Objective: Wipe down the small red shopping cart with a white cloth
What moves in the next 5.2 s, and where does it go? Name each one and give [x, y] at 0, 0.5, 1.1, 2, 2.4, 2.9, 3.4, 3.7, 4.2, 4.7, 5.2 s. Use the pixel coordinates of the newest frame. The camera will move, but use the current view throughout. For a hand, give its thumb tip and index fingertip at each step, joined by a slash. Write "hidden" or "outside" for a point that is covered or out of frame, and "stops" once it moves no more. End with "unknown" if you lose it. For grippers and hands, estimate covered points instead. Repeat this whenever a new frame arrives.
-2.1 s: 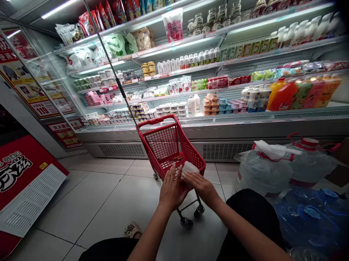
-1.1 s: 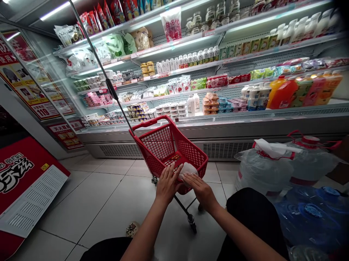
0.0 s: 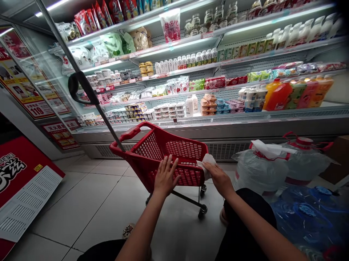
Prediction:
white cloth: [207, 164] [188, 159] [199, 155] [182, 159] [203, 157] [180, 160] [205, 157] [185, 160] [171, 160] [163, 167] [149, 164]
left hand: [180, 175]/[178, 159] [182, 175]/[179, 158] [175, 172]/[173, 156] [175, 173]/[172, 156] unknown
right hand: [213, 173]/[202, 163] [188, 172]/[179, 160] [198, 167]/[190, 156] [184, 170]/[175, 158] [209, 166]/[201, 156] [183, 172]/[173, 160] [212, 165]/[207, 156] [188, 172]/[181, 160] [180, 169]/[175, 156] [178, 174]/[178, 159] [178, 174]/[176, 161]

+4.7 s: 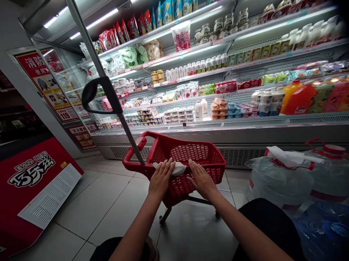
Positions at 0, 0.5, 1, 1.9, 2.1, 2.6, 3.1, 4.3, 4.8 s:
white cloth: [173, 168] [160, 164] [176, 166] [159, 171] [171, 172] [163, 171] [151, 170] [177, 170] [206, 166]
left hand: [168, 174]/[176, 161] [166, 173]/[160, 161] [173, 174]/[181, 164] [161, 176]/[165, 166] [175, 179]/[179, 167] [159, 177]/[166, 165] [157, 172]/[160, 162] [175, 178]/[174, 159] [173, 178]/[173, 159]
right hand: [188, 176]/[188, 161] [188, 177]/[186, 164] [190, 178]/[187, 164] [181, 189]/[178, 170] [182, 185]/[181, 167] [181, 183]/[183, 165] [180, 185]/[181, 167] [177, 178]/[178, 162] [211, 174]/[209, 161]

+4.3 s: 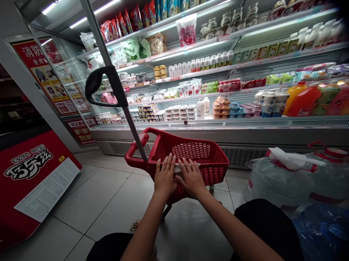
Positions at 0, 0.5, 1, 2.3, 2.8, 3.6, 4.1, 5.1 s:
small red shopping cart: [178, 162] [176, 163] [174, 162] [171, 163] [162, 161] [154, 164] [162, 162] [168, 157]
white cloth: [178, 168] [207, 165] [200, 164] [215, 170] [199, 178] [195, 172] [196, 181] [189, 176]
left hand: [175, 175]/[176, 156] [174, 175]/[175, 157] [177, 175]/[178, 160] [170, 174]/[171, 161] [190, 174]/[185, 161] [190, 184]/[184, 167] [192, 183]/[188, 165] [186, 182]/[177, 166]
right hand: [178, 175]/[179, 160] [212, 173]/[211, 160] [194, 176]/[190, 164] [220, 175]/[215, 164] [206, 186]/[199, 173] [200, 175]/[192, 168] [202, 190]/[192, 181] [187, 196]/[180, 183]

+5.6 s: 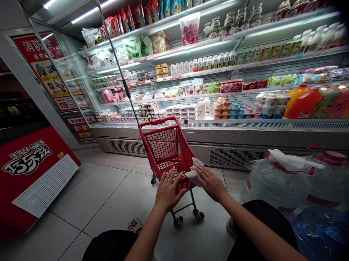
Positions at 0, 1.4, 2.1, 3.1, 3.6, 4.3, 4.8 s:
small red shopping cart: [168, 154] [162, 162] [168, 165] [177, 162] stops
white cloth: [195, 173] [181, 185] [186, 172] [193, 154] [192, 153] [175, 166] [200, 145]
left hand: [185, 189]/[183, 172] [178, 198]/[174, 178] [177, 203]/[172, 180] [167, 186]/[163, 170] [164, 185]/[159, 169] [165, 186]/[159, 169] [169, 186]/[162, 169]
right hand: [200, 179]/[195, 166] [190, 196]/[179, 187] [188, 177]/[183, 170] [192, 164]/[184, 157] [194, 162]/[185, 156] [176, 177]/[168, 168] [198, 156]/[193, 148]

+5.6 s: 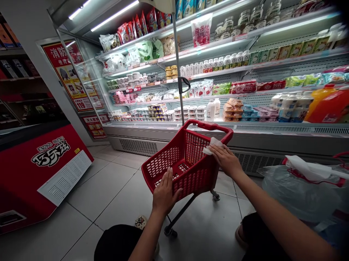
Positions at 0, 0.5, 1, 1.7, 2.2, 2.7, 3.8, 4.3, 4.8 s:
small red shopping cart: [187, 161] [187, 161] [186, 162] [184, 161] [189, 163] [198, 163] [194, 162] stops
white cloth: [213, 146] [182, 170] [185, 178] [157, 188] [167, 186] [178, 181] [183, 163] stops
left hand: [180, 187]/[172, 170] [177, 188]/[175, 170] [181, 185]/[185, 170] [144, 192]/[161, 183] [169, 197]/[169, 185] [170, 190]/[181, 183] [177, 175]/[186, 163] [179, 176]/[188, 167] [180, 177]/[189, 169]
right hand: [213, 154]/[207, 147] [178, 189]/[172, 177] [188, 174]/[184, 162] [193, 171]/[187, 160] [190, 176]/[193, 159] [197, 206]/[197, 184] [204, 189]/[206, 169] [204, 194]/[207, 173] [205, 193]/[209, 173]

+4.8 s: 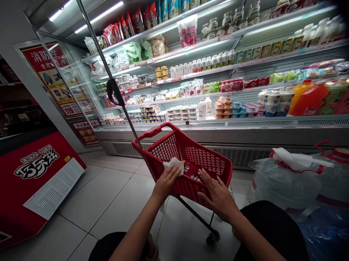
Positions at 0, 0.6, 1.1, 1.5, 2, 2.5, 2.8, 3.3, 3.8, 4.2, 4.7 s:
small red shopping cart: [184, 164] [184, 164] [185, 167] [184, 167] [184, 167] [181, 163] [179, 163] [177, 162] [175, 161] stops
white cloth: [174, 166] [162, 160] [170, 166] [166, 165] [151, 158] [166, 161] [187, 171] [189, 168] [189, 169] [215, 181] [211, 185]
left hand: [173, 179]/[182, 169] [165, 173]/[171, 163] [170, 176]/[177, 166] [168, 176]/[174, 165] [154, 171]/[159, 159] [169, 172]/[174, 161] [193, 181]/[198, 169] [190, 180]/[192, 164] [183, 170]/[185, 157] [185, 172]/[188, 161] [193, 177]/[195, 165]
right hand: [199, 193]/[201, 172] [184, 194]/[189, 172] [187, 188]/[189, 169] [176, 180]/[177, 163] [173, 181]/[176, 163] [201, 184]/[203, 167] [199, 186]/[202, 166] [196, 182]/[193, 166] [191, 175]/[185, 162] [226, 183]/[216, 168] [219, 186]/[210, 173]

